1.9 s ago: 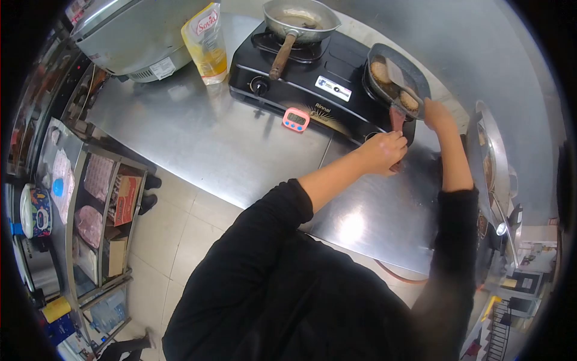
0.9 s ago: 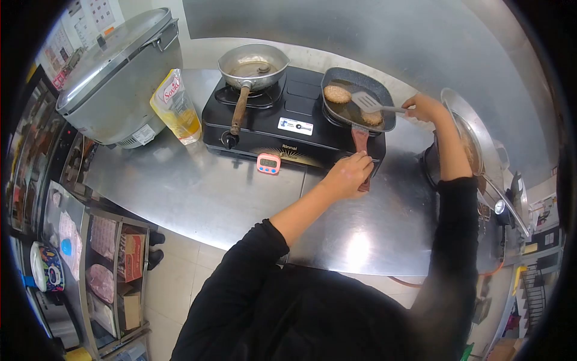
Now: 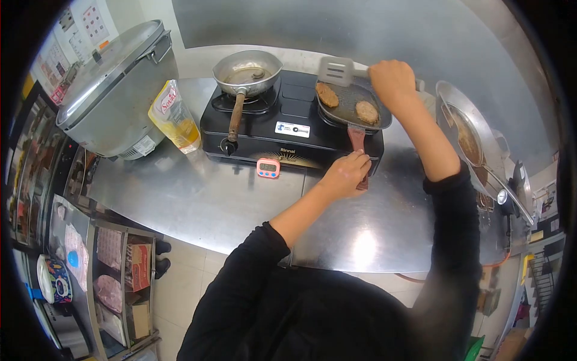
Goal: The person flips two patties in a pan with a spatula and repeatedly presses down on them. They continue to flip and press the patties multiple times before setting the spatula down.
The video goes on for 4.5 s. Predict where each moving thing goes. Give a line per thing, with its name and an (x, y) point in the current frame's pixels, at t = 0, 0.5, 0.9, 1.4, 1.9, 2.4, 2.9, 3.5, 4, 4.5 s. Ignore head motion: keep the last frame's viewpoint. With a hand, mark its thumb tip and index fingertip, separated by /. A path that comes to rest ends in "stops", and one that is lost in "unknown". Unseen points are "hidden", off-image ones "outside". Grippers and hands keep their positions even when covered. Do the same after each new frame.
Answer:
slotted spatula: (357, 73) (387, 95) (382, 112) (393, 103) (383, 115) (391, 92) (388, 96) (381, 94) (357, 69) (345, 64)
round patty: (327, 95) (338, 100) stops
round patty: (367, 112) (367, 112) (366, 109) (369, 104) (366, 97) (365, 94) (355, 90) (342, 82) (322, 75) (326, 79)
right hand: (377, 78)/(378, 79) (416, 88)/(415, 89) (402, 107)/(399, 111) (417, 103)/(417, 105) (405, 112)/(406, 113) (403, 93)/(404, 95) (400, 97)/(401, 97) (405, 97)/(402, 94) (372, 72)/(371, 72) (363, 74)/(365, 76)

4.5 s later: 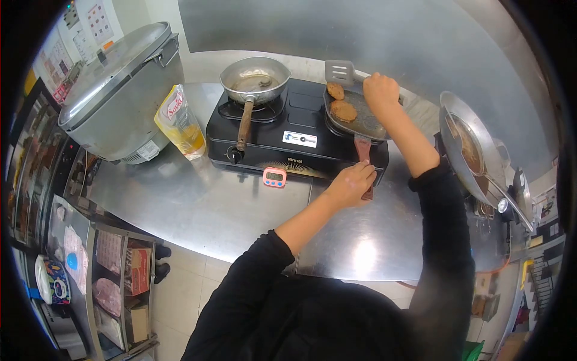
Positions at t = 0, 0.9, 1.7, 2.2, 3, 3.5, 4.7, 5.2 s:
slotted spatula: (354, 75) (392, 105) (380, 128) (377, 123) (379, 126) (376, 122) (377, 124) (377, 119)
round patty: (335, 90) (374, 116) (364, 121) (364, 123) (368, 124) (368, 126) (367, 127) (369, 123)
right hand: (372, 86)/(374, 88) (409, 115)/(411, 115) (396, 139)/(397, 140) (392, 140)/(394, 138) (397, 145)/(399, 142) (396, 138)/(397, 135) (395, 140)/(396, 139) (396, 135)/(396, 131)

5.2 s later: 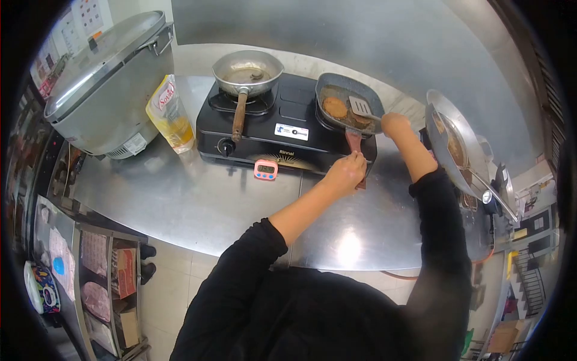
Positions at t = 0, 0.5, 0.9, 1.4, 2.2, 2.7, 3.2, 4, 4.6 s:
slotted spatula: (368, 114) (368, 110) (367, 109) (366, 107) (348, 111) (346, 115) (343, 110) (340, 105) (338, 103)
right hand: (386, 130)/(386, 126) (384, 124)/(383, 123) (380, 123)/(381, 122) (377, 122)/(378, 120) (370, 125)/(370, 123) (364, 130)/(366, 128) (358, 131)/(361, 128) (356, 121)/(358, 116) (352, 123)/(353, 123)

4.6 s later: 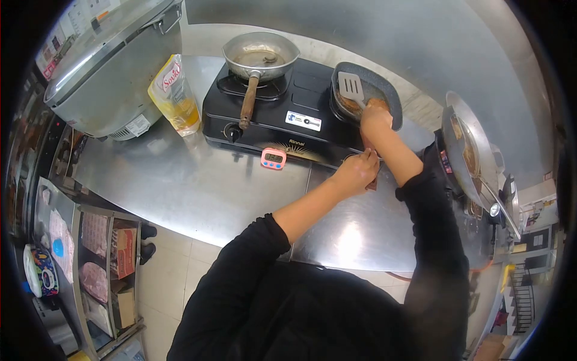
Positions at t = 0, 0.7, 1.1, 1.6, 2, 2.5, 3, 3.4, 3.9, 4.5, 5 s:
slotted spatula: (355, 95) (359, 90) (358, 89) (358, 87) (364, 89) (388, 116) (386, 118) (388, 117) (384, 111) (386, 112) (384, 107)
right hand: (369, 118)/(370, 117) (373, 104)/(375, 104) (372, 104)/(375, 104) (376, 102)/(377, 99) (386, 106)/(386, 105) (401, 138)/(401, 136) (400, 141)/(400, 137) (402, 138)/(403, 136) (397, 134)/(398, 128) (404, 136)/(404, 129) (403, 129)/(402, 124)

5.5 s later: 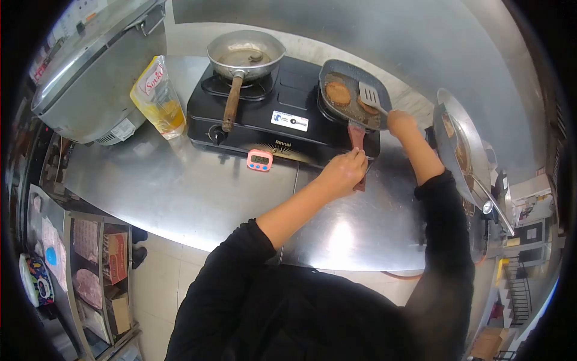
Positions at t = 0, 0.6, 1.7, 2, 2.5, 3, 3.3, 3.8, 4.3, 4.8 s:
slotted spatula: (376, 104) (376, 100) (373, 99) (371, 103) (373, 104) (373, 96) (351, 103) (350, 104) (345, 97) (344, 94)
right hand: (395, 125)/(392, 119) (393, 120)/(393, 118) (385, 119)/(384, 115) (392, 124)/(390, 119) (391, 126)/(390, 119) (390, 118)/(390, 114) (367, 124)/(368, 119) (365, 127)/(368, 124) (360, 121)/(362, 117) (358, 117)/(360, 114)

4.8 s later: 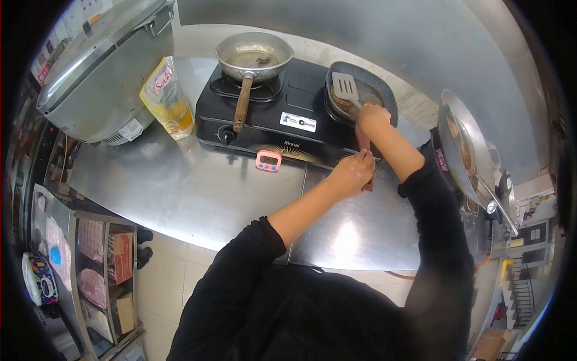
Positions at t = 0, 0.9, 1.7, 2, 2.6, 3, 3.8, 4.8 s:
slotted spatula: (351, 96) (350, 91) (353, 93) (355, 90) (359, 91) (355, 87) (362, 90) (413, 112)
round patty: (342, 99) (343, 97) (350, 103) (351, 100) (353, 100) (352, 98) (352, 96) (356, 99)
square grill pan with red-brown handle: (361, 94) (359, 92) (359, 93) (360, 95) (360, 94) (359, 94) (361, 94) (370, 103)
left hand: (363, 185)/(371, 161) (363, 183)/(371, 159) (361, 183)/(370, 160) (361, 181)/(371, 160) (361, 182)/(371, 159) (362, 184)/(371, 161) (360, 183)/(371, 159) (353, 211)/(374, 175)
right hand: (365, 118)/(367, 116) (365, 113)/(366, 108) (369, 115)/(370, 113) (373, 107)/(375, 107) (373, 113)/(374, 109) (371, 105)/(373, 101) (377, 108)/(378, 104) (411, 146)/(413, 138)

